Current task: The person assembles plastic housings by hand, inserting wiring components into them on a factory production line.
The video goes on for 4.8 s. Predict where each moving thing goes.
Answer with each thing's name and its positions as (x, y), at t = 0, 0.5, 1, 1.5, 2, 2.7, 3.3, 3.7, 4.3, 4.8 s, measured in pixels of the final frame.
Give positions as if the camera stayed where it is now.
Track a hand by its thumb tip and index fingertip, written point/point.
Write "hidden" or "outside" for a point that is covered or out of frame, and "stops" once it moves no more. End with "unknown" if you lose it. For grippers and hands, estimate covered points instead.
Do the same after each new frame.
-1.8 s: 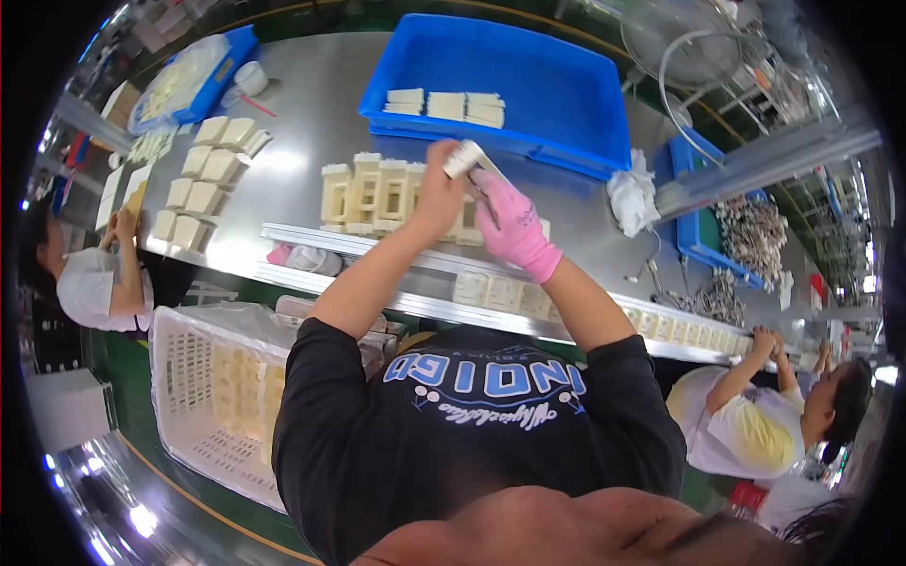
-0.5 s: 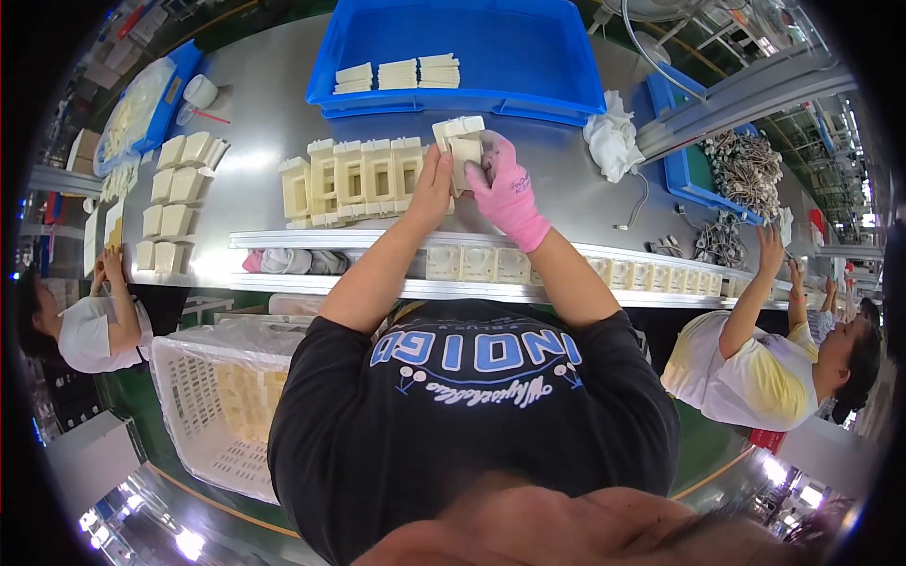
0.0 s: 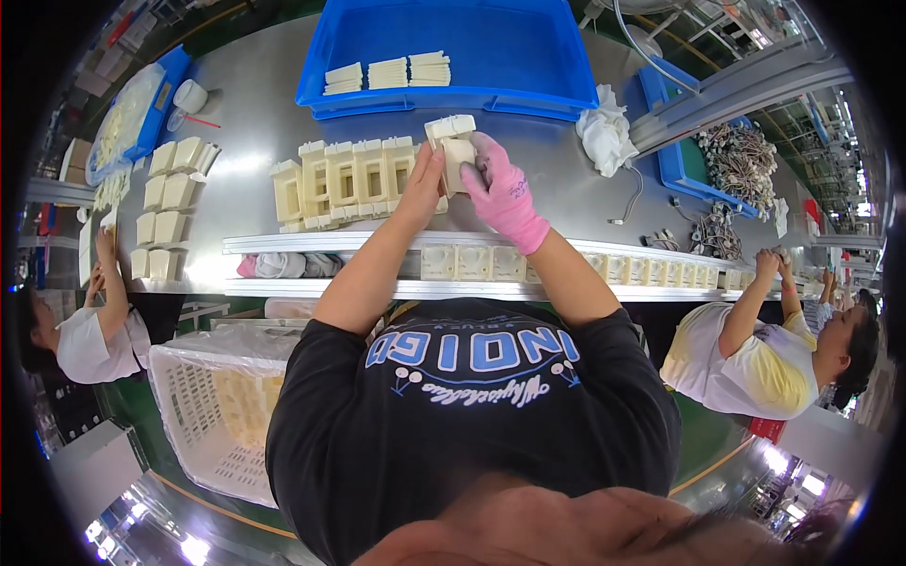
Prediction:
cream plastic housing: (453, 151) (449, 159) (395, 255) (402, 261) stops
cream plastic housing: (398, 170) (398, 170) (398, 170) (398, 170) (403, 175) (401, 170) (478, 145) (509, 162) (506, 157) (480, 162)
cream plastic flap: (506, 185) (506, 185) (506, 185) (506, 185) (509, 176) (514, 162) (561, 190) (513, 168) (512, 164) (475, 160)
left hand: (434, 147)/(448, 135) (447, 150)/(451, 142) (390, 217)/(399, 197) (382, 238)/(388, 218) (416, 148)/(423, 139) (429, 180)/(439, 184) (465, 147)/(471, 142) (492, 160)/(493, 154) (485, 151)/(494, 146) (484, 161)/(483, 155)
right hand: (465, 171)/(474, 138) (462, 177)/(458, 143) (390, 253)/(385, 233) (430, 199)/(438, 185) (494, 192)/(507, 174) (516, 166)/(522, 163) (561, 182)/(553, 192) (506, 179)/(515, 165) (505, 176)/(522, 147) (510, 181)/(510, 139)

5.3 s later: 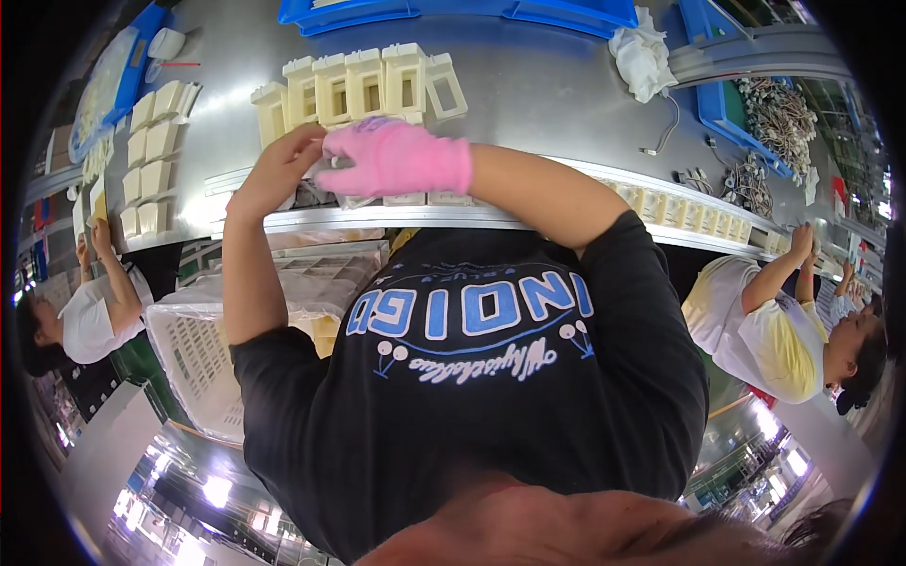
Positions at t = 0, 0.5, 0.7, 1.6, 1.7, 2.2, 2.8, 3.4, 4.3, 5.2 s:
cream plastic housing: (403, 184) (406, 183) (405, 175) (457, 117) (457, 118) (460, 120) (402, 182) hidden hidden hidden
cream plastic housing: (334, 173) (357, 187) (357, 187) (357, 187) (357, 187) (357, 187) (359, 188) (357, 191) (384, 182) hidden
left hand: (320, 146)/(325, 137) (345, 156)/(342, 144) (353, 135)/(352, 119) (477, 124)/(465, 100) (479, 123)/(458, 95) (468, 124)/(451, 94) (344, 175)/(342, 140) (358, 176)/(344, 151) (354, 172)/(342, 143) (514, 193)/(507, 143)
right hand: (327, 188)/(342, 167) (419, 202)/(411, 158) (420, 196)/(410, 148) (490, 106)/(478, 70) (486, 108)/(479, 72) (466, 102)/(466, 58) (383, 155)/(409, 152) (372, 183)/(377, 156) (423, 211)/(415, 165) (515, 181)/(517, 142)

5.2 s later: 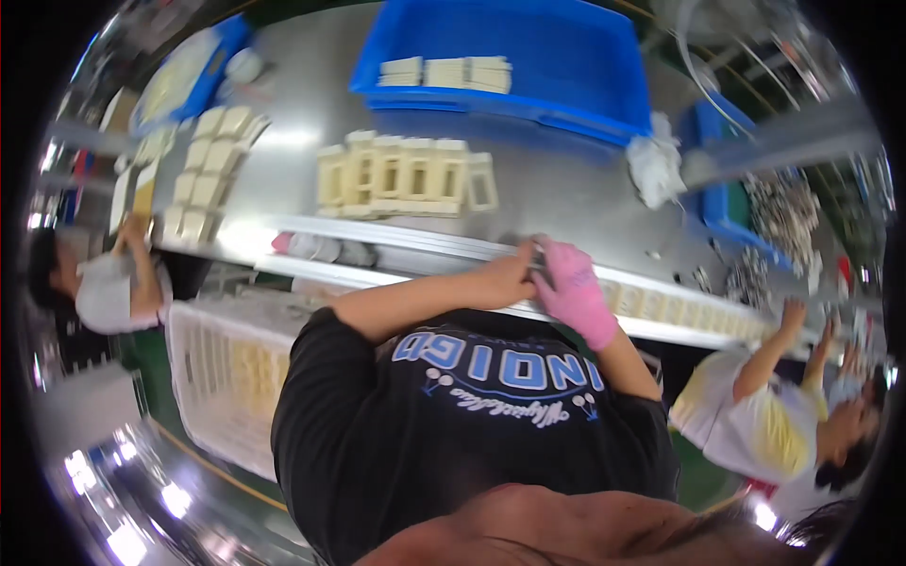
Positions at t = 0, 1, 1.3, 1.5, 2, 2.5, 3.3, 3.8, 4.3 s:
small motor with wire lead: (676, 230) (676, 230) (676, 230) (676, 230) (676, 230) (680, 228) (665, 236) (649, 233) (673, 251)
left hand: (530, 286)/(531, 240) (332, 161)/(329, 165) (345, 164)/(334, 166) (341, 162)/(331, 160) (416, 182)/(423, 146) (563, 284)/(574, 254) (588, 249)/(599, 210) (670, 237)/(664, 262) (679, 227)/(677, 237)
right hand: (533, 275)/(539, 241) (474, 194)/(495, 163) (488, 196)/(507, 179) (504, 211)/(515, 188) (532, 247)/(543, 221) (656, 236)/(662, 226) (664, 221)/(661, 216) (703, 226)/(710, 206) (681, 256)/(673, 250)

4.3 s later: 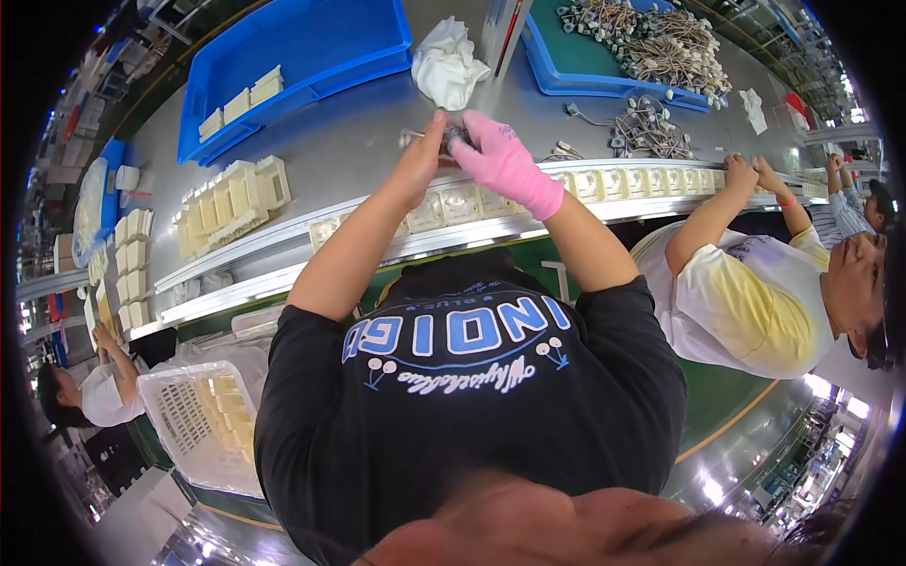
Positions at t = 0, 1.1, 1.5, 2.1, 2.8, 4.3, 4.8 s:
small motor with wire lead: (450, 140) (471, 184) (472, 187) (478, 191) (478, 187) (487, 179) (487, 179)
left hand: (440, 112)/(467, 123) (467, 196)/(463, 186) (466, 199)/(465, 188) (469, 194)/(466, 188) (472, 190)/(467, 186) (475, 201)/(470, 196) (474, 197)/(470, 188)
right hand: (448, 139)/(450, 139) (481, 212)/(472, 192) (476, 208)/(476, 193) (488, 182)/(478, 170) (487, 183)/(489, 174) (577, 123)/(579, 113) (595, 81)/(601, 77)

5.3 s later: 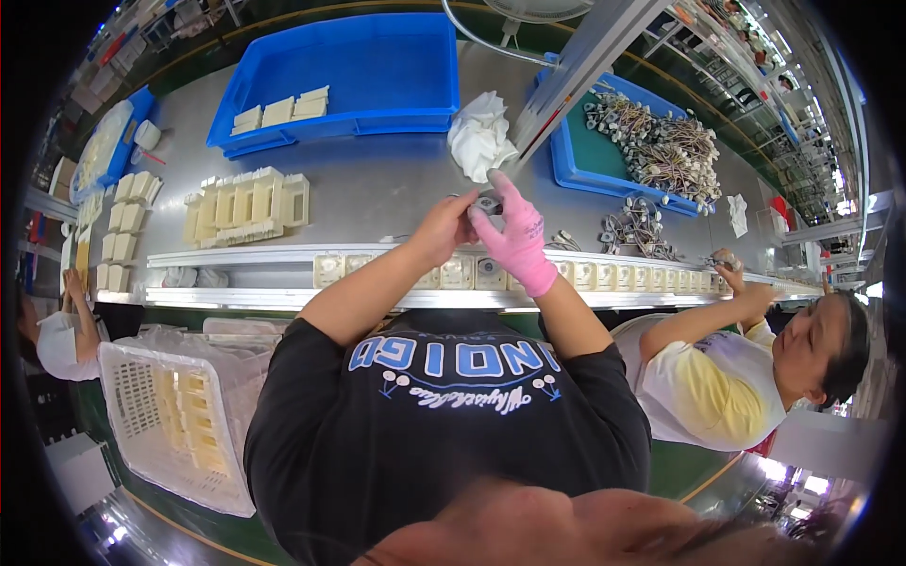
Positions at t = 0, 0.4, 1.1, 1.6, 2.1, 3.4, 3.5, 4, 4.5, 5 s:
small motor with wire lead: (486, 205) (456, 231) (433, 245) (427, 242) (427, 239) (455, 250) (457, 251) (467, 252) (469, 256) (459, 261)
left hand: (474, 185)/(486, 207) (461, 231)/(443, 236) (440, 258)/(441, 249) (434, 257)/(437, 249) (433, 256)/(439, 245) (451, 258)/(449, 251) (451, 258)/(450, 251) (453, 261)/(454, 252) (450, 262)/(451, 255) (448, 263)/(448, 257)
right hand: (480, 210)/(491, 175) (464, 249)/(470, 235) (445, 275)/(454, 270) (441, 273)/(450, 268) (442, 280)/(448, 267) (461, 265)/(463, 252) (464, 264)/(463, 251) (476, 259)/(477, 249) (489, 237)/(489, 229) (572, 241)/(579, 239)

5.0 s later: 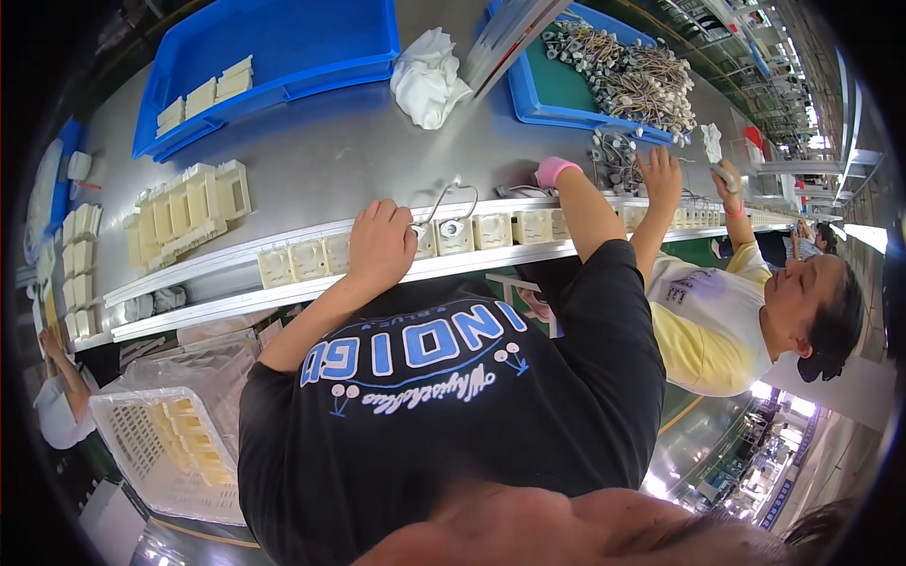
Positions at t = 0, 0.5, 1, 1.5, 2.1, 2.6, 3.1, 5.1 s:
small motor with wire lead: (521, 191) (564, 122) (424, 132) (359, 201) (363, 191) (357, 224) (366, 228) (371, 230)
left hand: (406, 229)/(405, 223) (413, 204)/(411, 172) (400, 182)/(406, 166) (378, 197)/(391, 191) (357, 169)/(377, 170) (366, 232)/(361, 226) (364, 236)/(363, 225) (373, 230)/(370, 225)
right hand: (537, 178)/(544, 175) (574, 106)/(566, 108) (522, 77)/(505, 76) (464, 69)/(446, 61) (370, 202)/(371, 170) (382, 248)/(383, 227) (380, 252)/(378, 236) (394, 227)/(391, 216)

